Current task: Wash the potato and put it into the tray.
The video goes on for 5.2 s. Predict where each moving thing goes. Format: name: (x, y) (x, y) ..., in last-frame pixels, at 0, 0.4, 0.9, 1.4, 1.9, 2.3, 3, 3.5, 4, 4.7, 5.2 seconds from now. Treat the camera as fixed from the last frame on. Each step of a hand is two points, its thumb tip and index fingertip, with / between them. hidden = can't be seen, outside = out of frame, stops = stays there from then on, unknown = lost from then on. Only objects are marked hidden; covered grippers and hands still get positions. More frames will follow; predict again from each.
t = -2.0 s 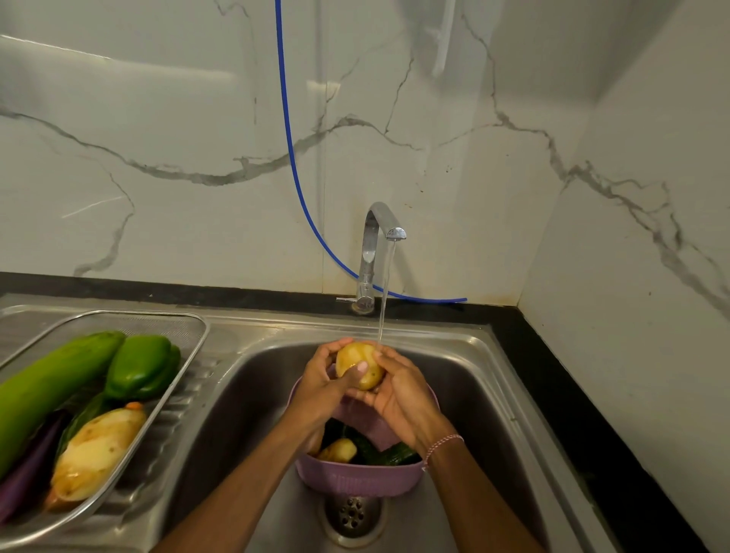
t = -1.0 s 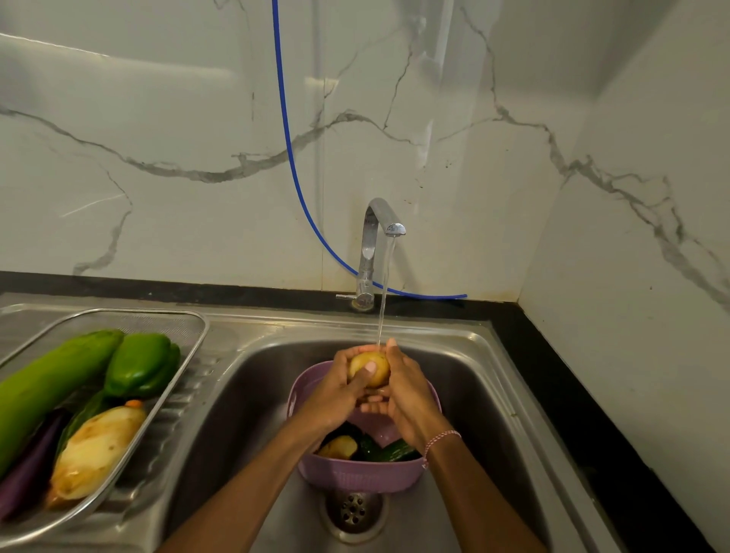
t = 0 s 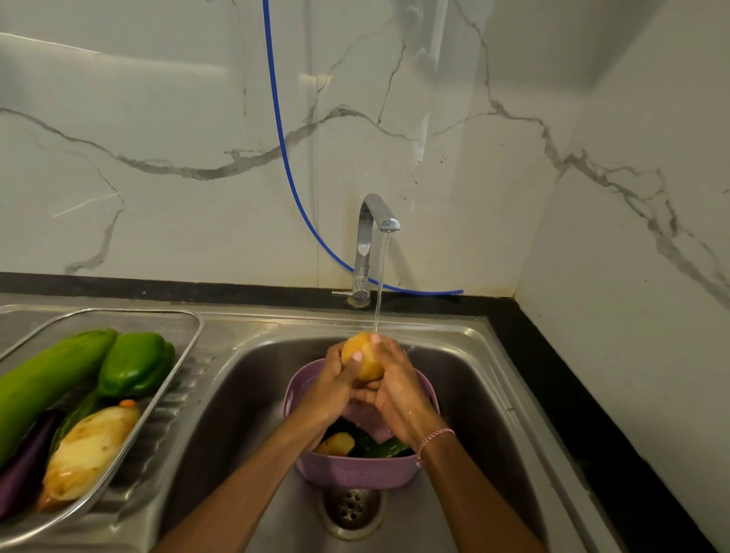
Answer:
large yellow potato: (362, 357) (367, 363) (366, 353) (373, 361) (360, 354) (370, 363) (366, 367) (359, 370) (368, 366) (364, 372) (369, 375)
left hand: (361, 352)/(363, 346) (371, 358)/(375, 342) (344, 343)/(362, 340) (371, 359)/(372, 329) (342, 337)/(365, 351) (368, 353)/(373, 340) (365, 355)/(375, 356) (343, 344)/(356, 348) (361, 347)/(371, 354) (366, 363)/(367, 340) (364, 359)/(375, 349)
right hand: (367, 340)/(364, 334) (378, 333)/(371, 336) (344, 368)/(357, 333) (380, 333)/(369, 341) (355, 350)/(360, 345) (382, 342)/(356, 357) (367, 334)/(356, 359) (359, 340)/(339, 348) (371, 339)/(346, 352) (373, 346)/(360, 357) (380, 345)/(368, 357)

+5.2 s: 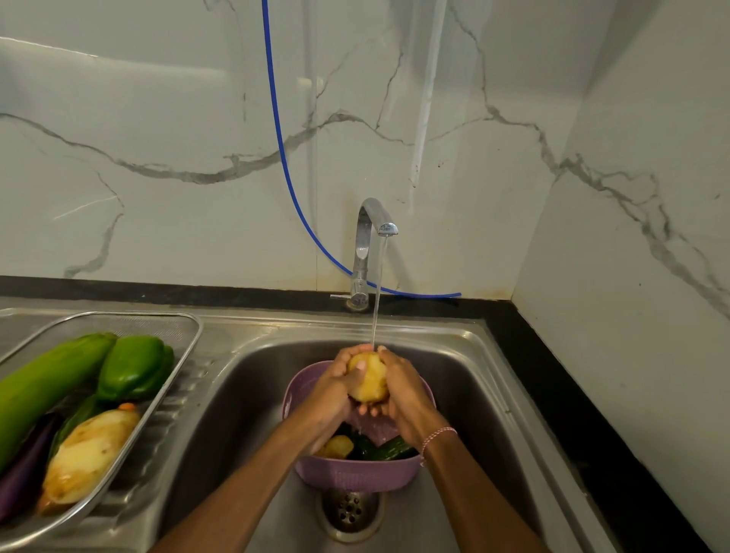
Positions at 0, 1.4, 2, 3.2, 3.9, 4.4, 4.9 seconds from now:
large yellow potato: (367, 377) (365, 373) (367, 367) (371, 364) (369, 366) (367, 361) (362, 363)
left hand: (362, 362)/(373, 352) (363, 357)/(366, 349) (376, 369)/(366, 337) (379, 377)/(374, 349) (379, 381)/(378, 353) (365, 361)/(363, 331) (354, 356)/(369, 361)
right hand: (379, 348)/(367, 360) (376, 346)/(360, 361) (378, 347)/(368, 350) (367, 349)/(364, 348) (379, 342)/(372, 353) (368, 351)/(368, 340) (362, 364)/(362, 343)

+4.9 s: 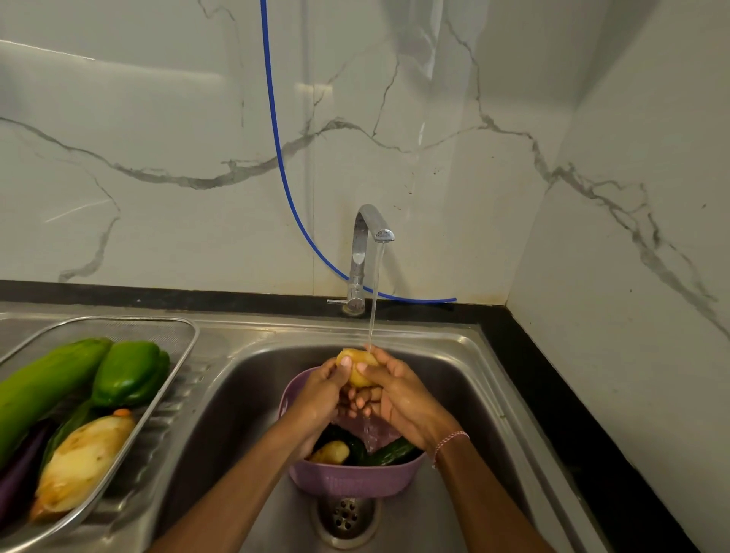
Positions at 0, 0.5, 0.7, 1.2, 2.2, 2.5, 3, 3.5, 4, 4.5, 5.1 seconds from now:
large yellow potato: (358, 368) (355, 367) (347, 369) (358, 373) (386, 400) (372, 401) (361, 314) (268, 353) outside outside outside
left hand: (350, 362)/(365, 366) (341, 361)/(361, 374) (344, 352)/(369, 377) (358, 360)/(364, 357) (363, 395)/(364, 401) (347, 420)/(353, 423) (325, 365)/(343, 335) (220, 366)/(225, 345) outside (10, 395)/(28, 415) (290, 369)/(305, 383)
right hand: (358, 369)/(358, 348) (367, 360)/(356, 349) (357, 357)/(349, 353) (372, 357)/(361, 364) (368, 384)/(378, 387) (357, 425)/(360, 391) (339, 342)/(354, 292) (237, 352)/(285, 323) outside (174, 377)/(178, 383) (309, 436)/(301, 426)

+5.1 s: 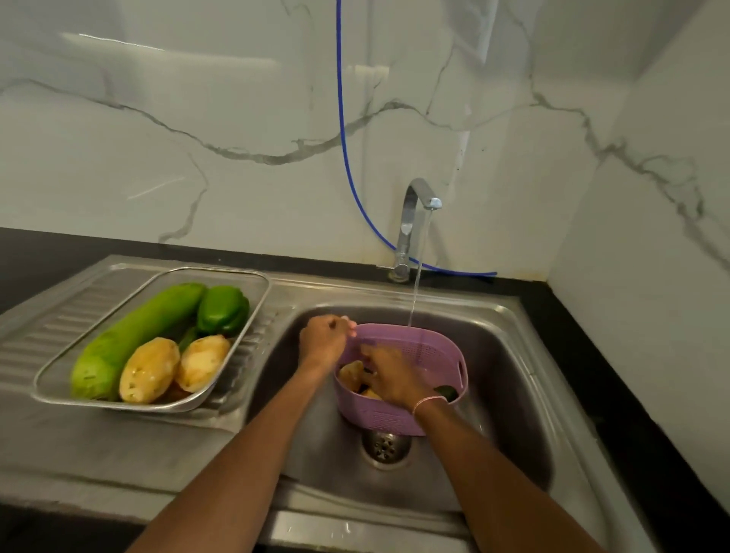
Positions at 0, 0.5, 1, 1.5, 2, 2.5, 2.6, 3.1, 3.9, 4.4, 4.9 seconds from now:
small yellow potato: (352, 375) (385, 334) (408, 322) (403, 317) (401, 323) (402, 319) (408, 327) (402, 323) (398, 323) (397, 317) (398, 327)
left hand: (345, 318)/(357, 331) (376, 323)/(381, 316) (415, 333)/(414, 306) (406, 324)/(407, 302) (401, 319)/(404, 308) (400, 320)/(394, 310) (412, 333)/(400, 315) (412, 338)/(392, 309) (412, 342)/(396, 303) (391, 307)/(401, 314) (389, 315)/(396, 305)
right hand: (358, 376)/(352, 368) (394, 338)/(390, 324) (411, 309)/(414, 310) (412, 315)/(407, 308) (402, 313)/(400, 307) (408, 311)/(411, 307) (420, 313)/(418, 307) (395, 317)/(410, 308) (401, 318)/(399, 305) (401, 310)/(395, 304) (404, 311)/(392, 311)

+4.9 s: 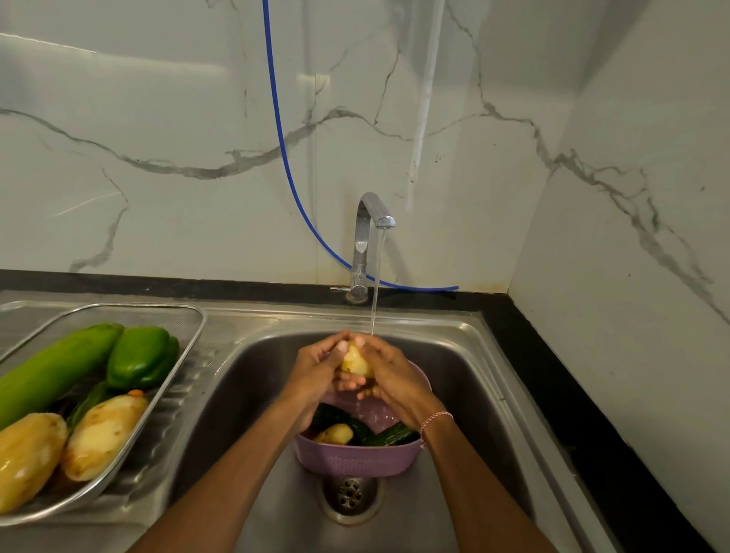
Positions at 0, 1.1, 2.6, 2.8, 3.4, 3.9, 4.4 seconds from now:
small yellow potato: (356, 360) (361, 350) (367, 353) (369, 348) (361, 362) (362, 356) (362, 354)
left hand: (346, 346)/(354, 333) (351, 346)/(361, 335) (374, 359)/(369, 328) (368, 358)/(366, 334) (378, 381)/(358, 339) (374, 364)/(369, 332) (370, 365)/(369, 334)
right hand: (362, 339)/(349, 340) (356, 334)/(358, 330) (370, 335)/(365, 329) (352, 356)/(356, 332) (360, 340)/(350, 337) (367, 339)/(358, 349) (368, 339)/(359, 337)

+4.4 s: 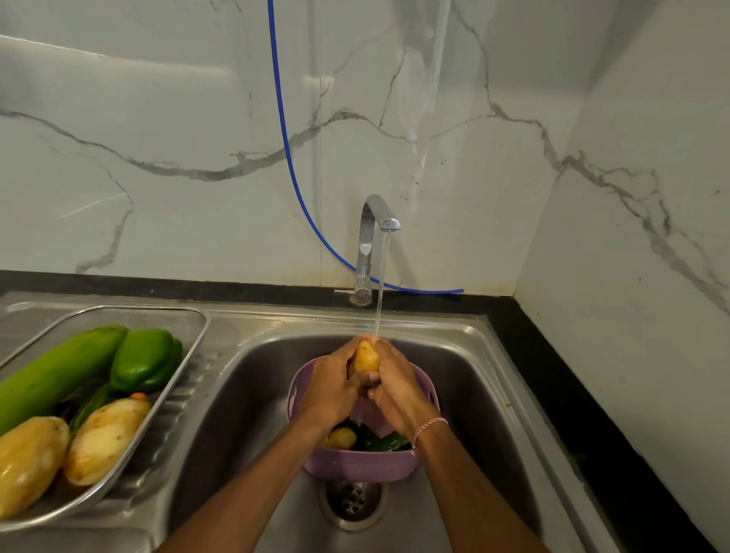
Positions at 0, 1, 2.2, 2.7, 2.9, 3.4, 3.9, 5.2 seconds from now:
small yellow potato: (366, 358) (362, 366) (365, 356) (390, 379) (390, 376) (384, 265) (343, 325) (75, 395)
left hand: (373, 369)/(373, 337) (378, 376)/(372, 343) (345, 345)/(361, 353) (362, 396)/(378, 386) (360, 386)/(375, 375) (346, 330)/(355, 288) (329, 378)/(330, 332) (3, 400)/(17, 392)
right hand: (371, 343)/(362, 340) (365, 344)/(364, 340) (354, 347)/(358, 343) (380, 395)/(385, 372) (378, 394)/(383, 366) (368, 274)/(377, 241) (332, 334)/(328, 312) (75, 373)/(95, 375)

